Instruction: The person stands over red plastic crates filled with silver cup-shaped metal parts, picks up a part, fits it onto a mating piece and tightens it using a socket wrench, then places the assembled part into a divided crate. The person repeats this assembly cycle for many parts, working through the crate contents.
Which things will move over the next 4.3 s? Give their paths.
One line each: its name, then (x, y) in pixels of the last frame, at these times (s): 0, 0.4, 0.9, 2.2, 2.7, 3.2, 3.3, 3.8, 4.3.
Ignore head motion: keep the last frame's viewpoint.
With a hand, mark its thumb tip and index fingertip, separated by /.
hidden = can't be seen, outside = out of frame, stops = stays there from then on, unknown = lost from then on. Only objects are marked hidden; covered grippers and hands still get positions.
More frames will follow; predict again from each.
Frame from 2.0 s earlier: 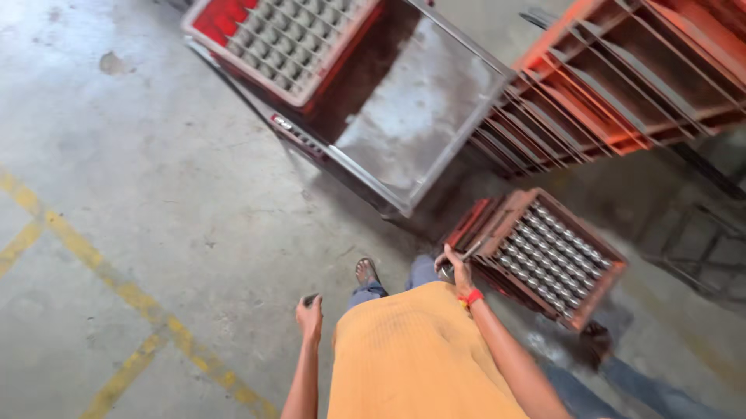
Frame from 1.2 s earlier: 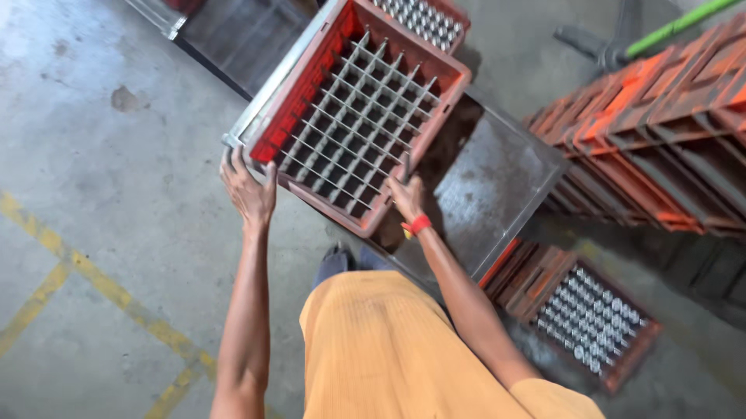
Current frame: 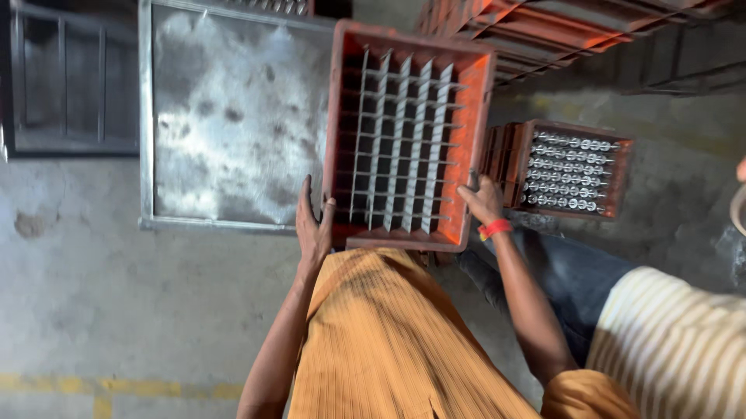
left hand: (334, 200)/(306, 177) (339, 186)/(313, 160) (337, 189)/(312, 162) (343, 188)/(319, 160) (343, 185)/(320, 157) (345, 183)/(315, 155) (345, 182)/(309, 155) (339, 193)/(311, 169) (342, 189)/(310, 168)
right hand: (456, 184)/(464, 184) (452, 180)/(466, 174) (453, 179)/(463, 187) (455, 179)/(477, 164) (457, 175)/(472, 169) (455, 175)/(468, 175) (454, 176)/(463, 179) (456, 178)/(465, 181) (463, 170)/(471, 172)

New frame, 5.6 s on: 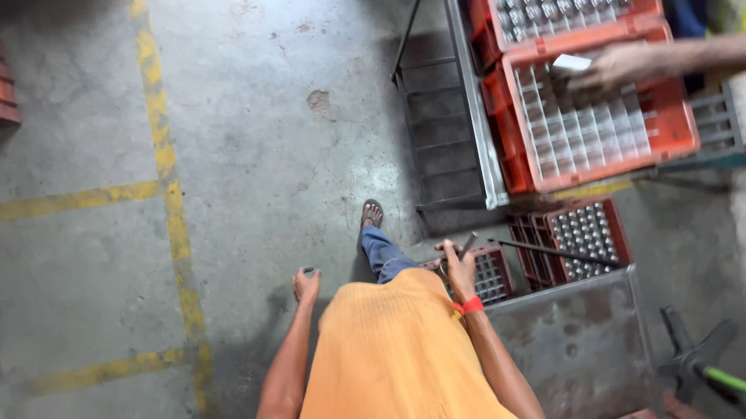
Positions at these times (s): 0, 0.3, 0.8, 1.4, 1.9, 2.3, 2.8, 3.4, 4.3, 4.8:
red crate of silver parts: hidden hidden hidden outside outside outside outside outside (326, 204) (434, 319)
steel socket tool with rod handle: (459, 253) (425, 152) (397, 40) outside outside outside outside (252, 37) (230, 222) (347, 333)
left hand: (324, 259)/(310, 256) (295, 216)/(283, 219) (267, 92)/(259, 99) outside outside outside outside outside (406, 205)/(415, 207) (517, 343)/(520, 317)
right hand: (448, 241)/(437, 248) (412, 149)/(410, 160) (380, 30)/(377, 46) outside outside outside outside (254, 14)/(257, 27) (257, 200)/(255, 214) (361, 320)/(356, 320)

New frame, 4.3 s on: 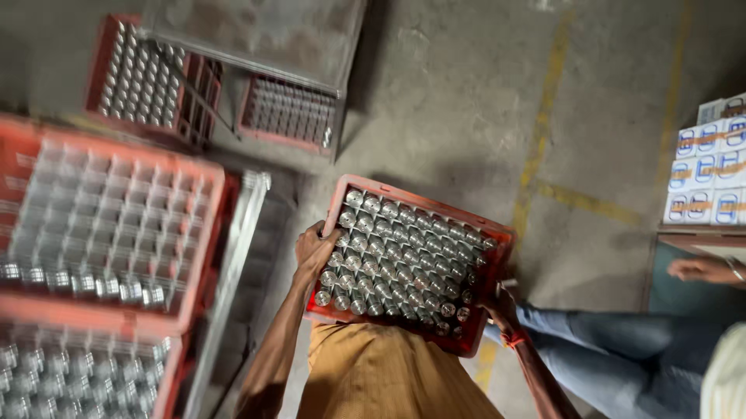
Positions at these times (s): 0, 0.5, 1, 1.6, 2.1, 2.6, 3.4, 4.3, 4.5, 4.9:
red crate of silver parts: (408, 265) (360, 97) (282, 8) (262, 4) outside (261, 28) outside outside stops
steel socket tool with rod handle: (501, 289) (448, 141) (387, 47) (361, 66) outside outside outside outside outside outside
silver cup-shaped metal part: (488, 243) (488, 243) (488, 243) (488, 243) (488, 243) (488, 243) (488, 243) (355, 72) (356, 69) (331, 8)
left hand: (340, 230)/(327, 223) (301, 41)/(277, 61) outside outside (279, 65)/(265, 82) (292, 95)/(292, 127) (283, 68)/(287, 102) (366, 20)/(342, 6) (366, 23)/(346, 15) outside
right hand: (470, 298)/(475, 285) (431, 147)/(432, 148) (365, 60)/(367, 66) (361, 76)/(383, 82) outside outside outside outside outside outside

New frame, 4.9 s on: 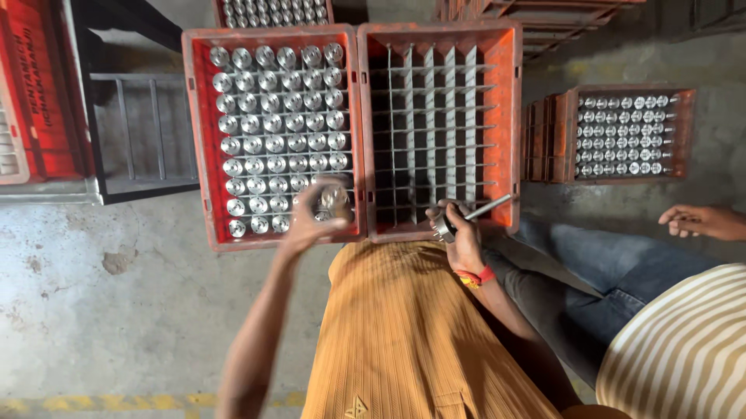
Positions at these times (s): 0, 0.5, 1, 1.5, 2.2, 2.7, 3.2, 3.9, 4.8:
steel socket tool with rod handle: (466, 218) (475, 183) (468, 188) (486, 189) (480, 212) (474, 191) (476, 186) (481, 201) (473, 188)
silver cup-shaped metal part: (330, 200) (435, 217) (441, 225) (386, 218) stops
silver cup-shaped metal part: (339, 203) (339, 203) (339, 203) (339, 203) (320, 205) (437, 220) (428, 220) (406, 218) (406, 218)
silver cup-shaped metal part: (337, 183) (337, 183) (337, 183) (337, 183) (337, 183) (337, 183) (337, 183) (335, 184) (436, 220)
left hand: (348, 217)/(341, 192) (441, 223)/(434, 214) (453, 237)/(441, 220) (372, 233)/(384, 216) (335, 211)/(317, 197) (443, 231)/(432, 213) (434, 230)/(420, 216) (334, 193)/(325, 180) (439, 230)/(431, 218)
right hand: (448, 205)/(441, 204) (450, 172)/(448, 163) (442, 185)/(437, 178) (466, 178)/(464, 171) (461, 199)/(452, 200) (450, 182)/(449, 175) (453, 176)/(448, 170) (461, 189)/(458, 181) (449, 181)/(445, 173)

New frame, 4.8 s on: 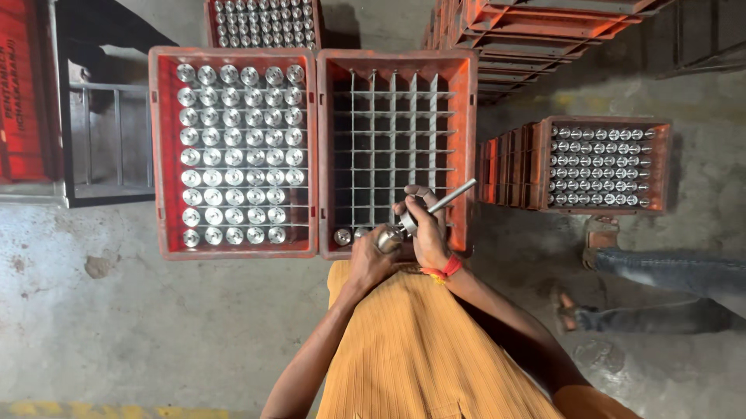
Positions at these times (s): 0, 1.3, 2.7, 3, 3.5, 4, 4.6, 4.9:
steel socket tool with rod handle: (431, 209) (442, 217) (486, 202) (489, 211) (454, 221) (435, 236) (433, 216) (458, 204)
silver cup-shaped metal part: (295, 177) (294, 177) (405, 231) stops
silver cup-shaped metal part: (294, 157) (294, 157) (294, 157) (294, 157) (288, 159) (281, 186) (405, 238) (414, 237)
left hand: (399, 250)/(392, 237) (304, 185)/(287, 166) (412, 244)/(396, 223) (381, 243)/(391, 230) (300, 163)/(280, 138) (305, 197)/(281, 176) (415, 251)/(408, 226) (428, 253)/(411, 229)
right hand: (408, 201)/(405, 194) (421, 205)/(419, 198) (463, 193)/(459, 184) (467, 203)/(463, 194) (434, 208)/(430, 201) (415, 223)/(412, 215) (407, 206)/(403, 201) (437, 193)/(433, 187)

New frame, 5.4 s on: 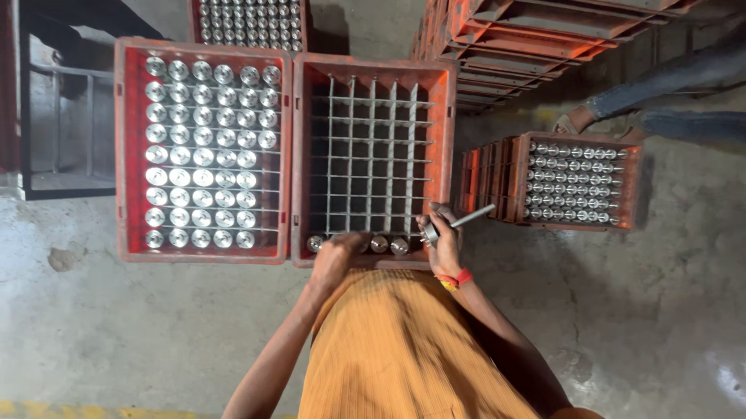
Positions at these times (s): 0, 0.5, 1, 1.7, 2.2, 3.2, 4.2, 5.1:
steel socket tool with rod handle: (452, 225) (433, 230) (423, 237) (426, 230) (468, 221) (437, 241) (414, 228) (424, 222)
silver cup-shaped metal part: (267, 139) (268, 137) (260, 178) (400, 253) (417, 246) hidden hidden hidden
silver cup-shaped metal part: (268, 119) (268, 119) (268, 119) (268, 119) (268, 119) (251, 134) (386, 252) (321, 231)
left hand: (363, 253)/(369, 233) (280, 148)/(263, 123) (283, 181)/(272, 170) (414, 269)/(405, 249) (403, 270)/(408, 254) (274, 139)/(248, 126) (396, 268)/(389, 251) (338, 265)/(339, 240)
right hand: (432, 213)/(430, 206) (413, 219)/(412, 210) (405, 225)/(402, 218) (402, 224)/(398, 218) (450, 208)/(447, 200) (418, 227)/(416, 218) (391, 219)/(385, 215) (407, 210)/(405, 201)

